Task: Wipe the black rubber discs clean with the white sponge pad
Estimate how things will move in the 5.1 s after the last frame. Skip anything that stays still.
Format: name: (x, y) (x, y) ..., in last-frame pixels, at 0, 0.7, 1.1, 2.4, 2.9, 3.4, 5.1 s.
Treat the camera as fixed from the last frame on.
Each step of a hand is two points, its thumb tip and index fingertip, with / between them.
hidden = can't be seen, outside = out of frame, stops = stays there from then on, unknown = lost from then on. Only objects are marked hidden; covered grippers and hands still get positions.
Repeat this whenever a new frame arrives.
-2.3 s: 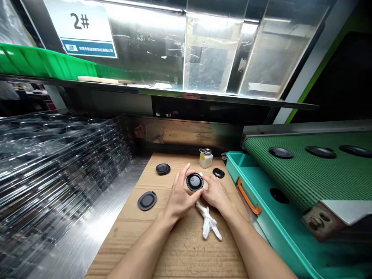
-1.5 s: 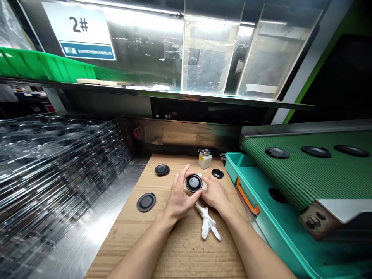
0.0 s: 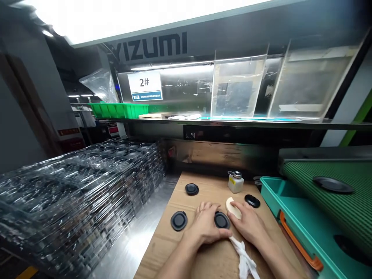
black rubber disc: (221, 221) (212, 196) (214, 197) (220, 217) (176, 222) (182, 221) hidden
left hand: (230, 232)/(223, 206) (207, 191)/(219, 194) (206, 190)/(219, 195) (226, 224)/(221, 202) (175, 232)/(182, 202) (190, 231)/(185, 203) unknown

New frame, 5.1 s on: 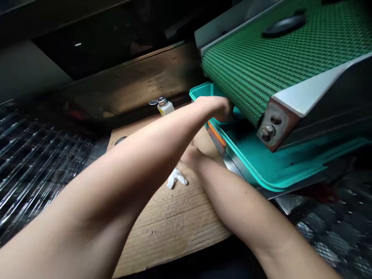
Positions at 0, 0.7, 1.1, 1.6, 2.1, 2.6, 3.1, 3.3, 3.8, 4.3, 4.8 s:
black rubber disc: hidden (209, 93) (138, 141) (133, 143) (123, 147) (132, 153) (127, 149) (127, 149) (135, 150) (138, 151) (133, 149)
white sponge pad: hidden hidden (134, 137) (121, 143) (127, 146) (128, 146) (93, 142) (8, 171) (22, 155) (40, 152) (117, 149)

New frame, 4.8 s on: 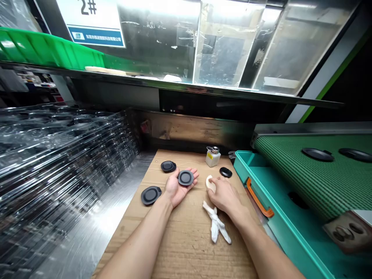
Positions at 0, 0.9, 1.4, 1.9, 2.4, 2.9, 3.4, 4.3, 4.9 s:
black rubber disc: (185, 178) (195, 180) (199, 184) (195, 183) (197, 182) (188, 177) (190, 180) (189, 177) (195, 177)
white sponge pad: (210, 183) (231, 187) (231, 187) (231, 187) (231, 187) (222, 183) (204, 177) (219, 175) (202, 189)
twisted white cloth: (216, 223) (197, 198) (204, 192) (200, 191) (201, 201) (217, 219) stops
left hand: (180, 168)/(190, 168) (195, 175)/(201, 173) (195, 175)/(201, 174) (196, 175)/(202, 174) (196, 175)/(201, 173) (182, 170)/(190, 167) (191, 172)/(198, 170) (185, 170)/(195, 169) (192, 172)/(200, 170)
right hand: (211, 186)/(210, 183) (197, 187)/(196, 189) (202, 183)/(200, 185) (201, 181)/(198, 183) (201, 184)/(201, 188) (213, 185)/(215, 182) (197, 188)/(192, 179) (210, 179)/(214, 166) (194, 193)/(194, 178)

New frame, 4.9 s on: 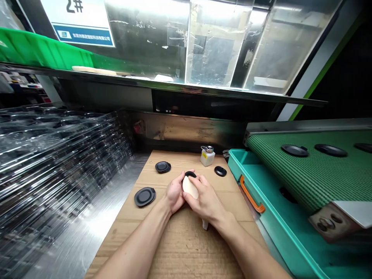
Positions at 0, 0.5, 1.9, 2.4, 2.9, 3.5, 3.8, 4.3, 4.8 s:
white sponge pad: (189, 187) (196, 184) (209, 178) (208, 181) (206, 180) (209, 177) (207, 185) (213, 187) (222, 190)
twisted white cloth: (205, 223) (205, 223) (205, 223) (205, 223) (205, 223) (205, 223) (205, 223) (201, 197) (194, 188)
left hand: (186, 171)/(194, 169) (186, 171)/(193, 170) (183, 172)/(191, 171) (203, 189)/(190, 161) (202, 188)/(189, 160) (201, 187)/(188, 160) (200, 185)/(188, 160) (179, 169)/(187, 172) (191, 176)/(195, 177)
right hand: (187, 192)/(188, 177) (192, 190)/(191, 179) (208, 174)/(208, 173) (206, 178)/(206, 178) (208, 175)/(207, 174) (210, 173)/(211, 175) (208, 179)/(212, 182) (201, 180)/(201, 185) (195, 181)/(193, 183)

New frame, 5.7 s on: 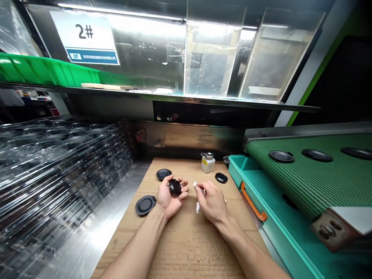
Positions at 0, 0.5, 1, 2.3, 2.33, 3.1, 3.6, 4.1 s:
black rubber disc: (175, 188) (186, 194) (185, 195) (174, 190) (174, 192) (187, 188) (195, 190) (162, 170)
white sponge pad: (221, 198) (221, 198) (221, 198) (211, 191) (211, 193) (208, 193) hidden hidden
twisted white cloth: (198, 198) (192, 199) (188, 198) (214, 242) stops
left hand: (175, 176)/(180, 180) (187, 181)/(197, 175) (188, 180)/(198, 178) (175, 182)/(181, 173) (175, 182)/(180, 173) (188, 188)/(182, 177) (199, 194)/(194, 180) (163, 177)/(168, 165)
right hand: (198, 188)/(196, 191) (193, 191)/(190, 192) (188, 187)/(188, 191) (206, 195)/(207, 187) (206, 197)/(207, 187) (204, 198)/(205, 188) (200, 187)/(201, 192) (198, 192)/(199, 199)

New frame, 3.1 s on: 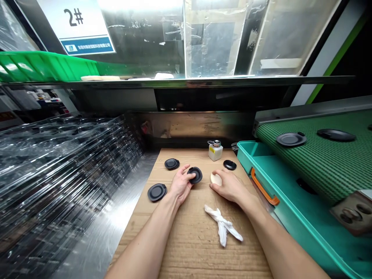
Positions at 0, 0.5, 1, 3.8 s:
black rubber disc: (194, 175) (202, 177) (168, 159) hidden
left hand: (195, 176)/(188, 165) (207, 181)/(201, 168) (170, 166)/(174, 155) outside
right hand: (212, 184)/(212, 175) (207, 174)/(208, 179) (205, 179)/(207, 185) outside

